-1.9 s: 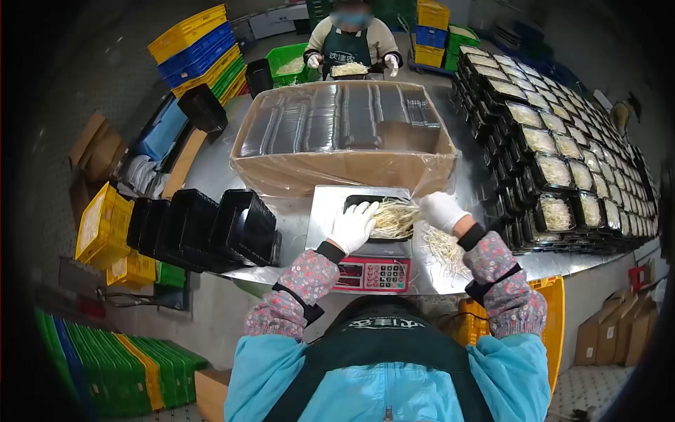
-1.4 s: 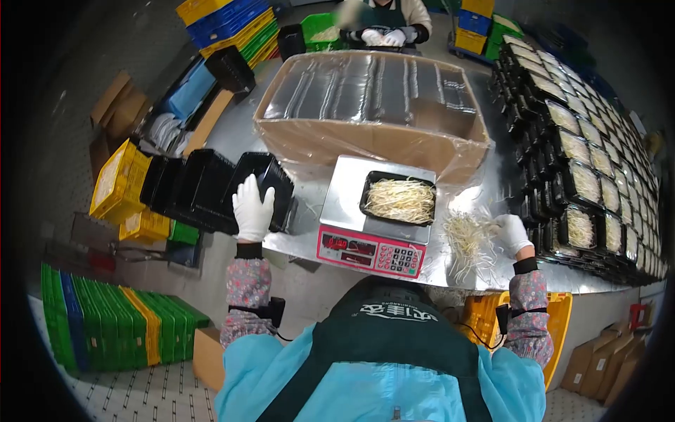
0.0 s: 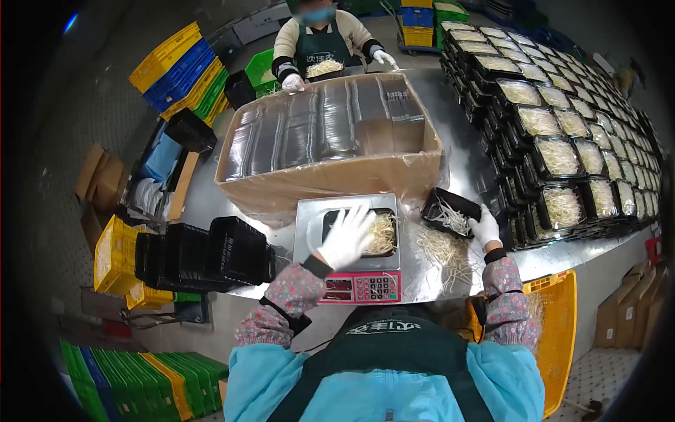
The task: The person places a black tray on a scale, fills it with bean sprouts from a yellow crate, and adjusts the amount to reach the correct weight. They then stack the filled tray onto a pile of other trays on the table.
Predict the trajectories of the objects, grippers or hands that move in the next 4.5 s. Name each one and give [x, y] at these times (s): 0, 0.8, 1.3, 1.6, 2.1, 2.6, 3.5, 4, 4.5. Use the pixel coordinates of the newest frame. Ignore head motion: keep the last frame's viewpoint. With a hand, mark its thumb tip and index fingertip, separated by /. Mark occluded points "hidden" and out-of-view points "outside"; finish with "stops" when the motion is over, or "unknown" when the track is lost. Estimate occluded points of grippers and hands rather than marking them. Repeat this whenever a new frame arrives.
black plastic tray of bean sprouts: [361, 232] [354, 212] [354, 218] stops
left hand: [370, 238]/[371, 214] [360, 218]/[365, 204] [460, 296]/[487, 241] [521, 348]/[552, 325] [499, 361]/[514, 357] [506, 348]/[517, 355] [489, 328]/[498, 335] [509, 333]/[510, 308] [500, 325]/[525, 326]
right hand: [472, 220]/[483, 206] [368, 222]/[379, 205] [512, 319]/[542, 308] [530, 370]/[543, 374] [501, 368]/[518, 359] [511, 372]/[514, 364] [503, 367]/[512, 357] [529, 333]/[537, 338] [501, 351]/[530, 334]

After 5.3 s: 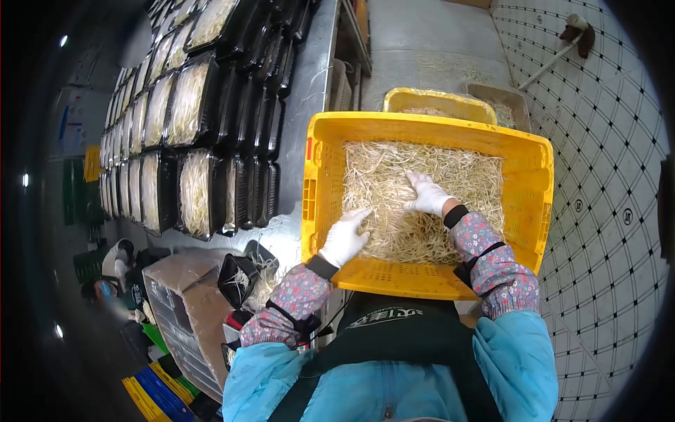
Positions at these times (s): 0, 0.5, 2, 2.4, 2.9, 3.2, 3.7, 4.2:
handful of bean sprouts: [399, 203] [384, 204] [226, 294] [231, 286] [240, 275] [230, 287] [236, 279] [238, 277]
left hand: [368, 235]/[369, 210] [277, 281]/[273, 272] [222, 302]/[219, 294] [236, 290]/[222, 288] [244, 279]/[229, 269] [235, 292]/[214, 286] [240, 289]/[225, 282] [229, 303]/[205, 295]
right hand: [404, 207]/[410, 170] [391, 215]/[389, 188] [230, 295]/[214, 277] [237, 296]/[224, 285] [235, 265]/[240, 262] [199, 285]/[200, 279] [240, 288]/[229, 269] [283, 267]/[262, 252]

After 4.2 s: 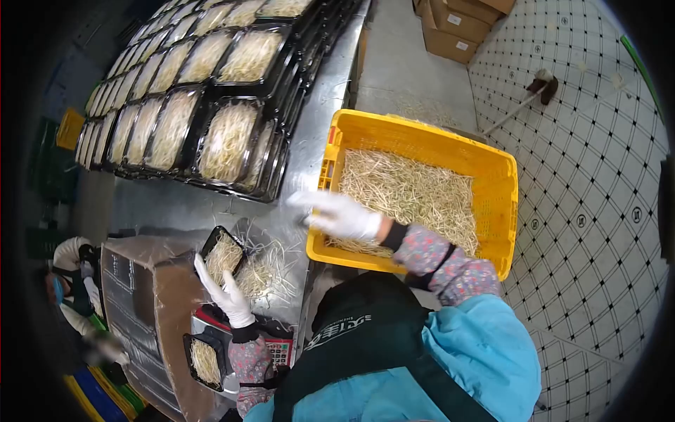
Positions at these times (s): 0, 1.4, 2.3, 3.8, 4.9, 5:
left hand: [224, 272]/[198, 258] [409, 194]/[413, 174] [365, 183]/[366, 157] [393, 224]/[404, 201] [397, 243]/[397, 208] [400, 235]/[396, 214]
right hand: [311, 222]/[293, 203] [447, 190]/[446, 172] [385, 190]/[389, 180] [427, 240]/[420, 206] [425, 235]/[416, 209] [428, 229]/[419, 210]

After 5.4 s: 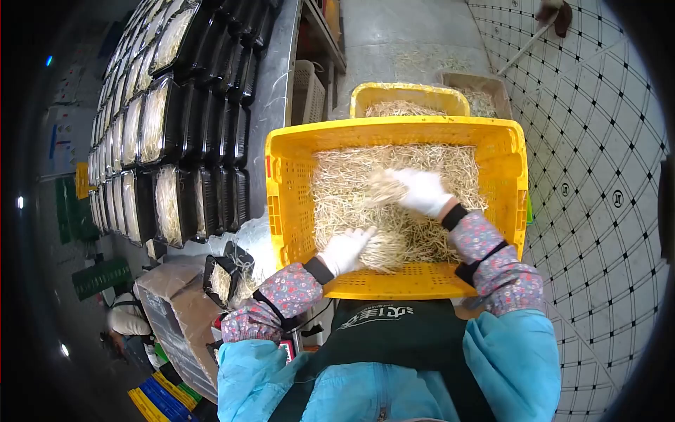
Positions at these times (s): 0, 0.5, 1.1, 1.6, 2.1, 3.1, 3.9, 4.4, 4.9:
handful of bean sprouts: [385, 190] [383, 210] [375, 196] [356, 224] [366, 220] [226, 294] [219, 373] [218, 366] [217, 364]
left hand: [365, 259]/[369, 233] [374, 224]/[363, 180] [367, 236]/[367, 206] [330, 267]/[324, 252] [336, 281]/[328, 274] [225, 384]/[217, 384] [225, 373]/[215, 371] stops
right hand: [391, 200]/[386, 174] [400, 217]/[392, 183] [387, 210]/[382, 184] [374, 237]/[363, 190] [384, 233]/[371, 208] [238, 305]/[219, 289] [228, 374]/[211, 368] [222, 358]/[207, 359] [193, 339]/[193, 337]

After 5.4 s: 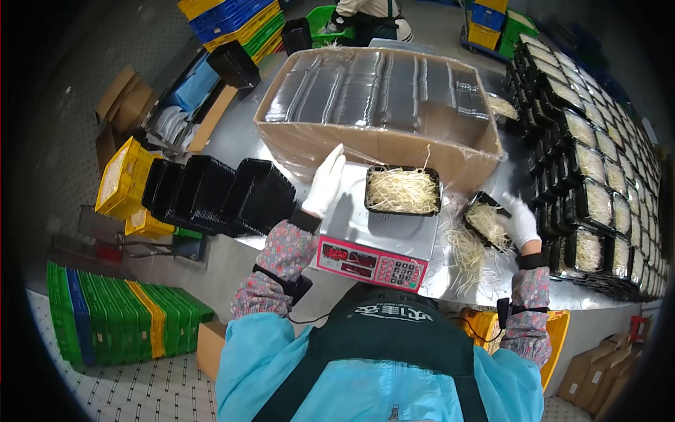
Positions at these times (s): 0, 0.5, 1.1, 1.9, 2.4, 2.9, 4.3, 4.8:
black plastic tray of bean sprouts: [403, 191] [402, 193] [413, 194] [363, 190] [364, 191] [396, 196] stops
handful of bean sprouts: [403, 191] [404, 193] [415, 194] [374, 193] [376, 193] [408, 196] [405, 193] [406, 191]
left hand: [342, 159]/[341, 146] [390, 192]/[391, 171] [392, 192]/[394, 170] [362, 198]/[366, 177] [368, 202]/[370, 177] [403, 208]/[404, 181] stops
right hand: [498, 219]/[506, 193] [414, 204]/[412, 170] [492, 205]/[492, 203] [381, 215]/[390, 182] [429, 189]/[433, 174] [455, 120]/[479, 93] [444, 109]/[444, 84] [434, 118]/[436, 76]

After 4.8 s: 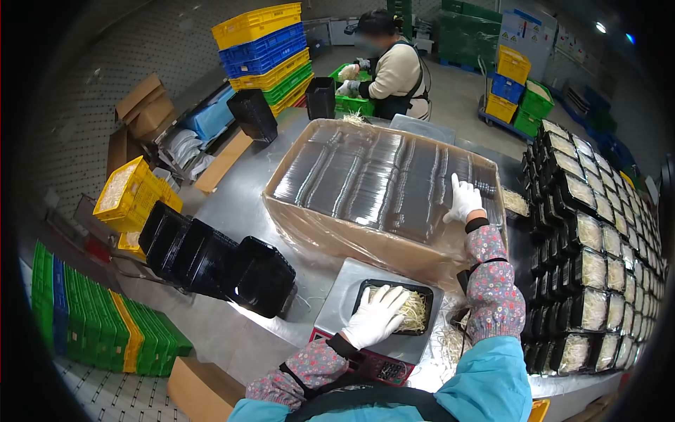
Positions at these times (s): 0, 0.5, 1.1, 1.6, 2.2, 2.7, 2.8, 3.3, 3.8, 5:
black plastic tray of bean sprouts: [393, 308] [394, 308] [394, 308] [396, 314] [396, 314] [395, 304] [394, 303] [394, 307] [439, 344] [585, 349]
clear plastic lid: hidden [471, 215] [462, 223] [458, 211] [408, 282] [395, 296] [394, 297] [393, 301] [435, 336] [586, 349]
handful of bean sprouts: [406, 309] [407, 312] [408, 312] [400, 320] [400, 320] [395, 305] [394, 304] [394, 307] [440, 345] [585, 349]
left hand: [401, 318]/[405, 293] [402, 319]/[406, 294] [401, 318]/[406, 294] [394, 319]/[398, 299] [363, 297]/[357, 262] [365, 281]/[363, 273] [367, 282]/[369, 275] [358, 309]/[359, 303] [410, 339]/[413, 330] [273, 294]/[261, 278]
right hand: [447, 222]/[456, 176] [454, 239]/[455, 206] [457, 244]/[459, 206] [478, 212]/[478, 211] [458, 320]/[455, 298] [429, 295]/[435, 291] [425, 291]/[427, 293] [418, 329]/[426, 326] [466, 362]/[477, 347] [504, 358]/[504, 355]

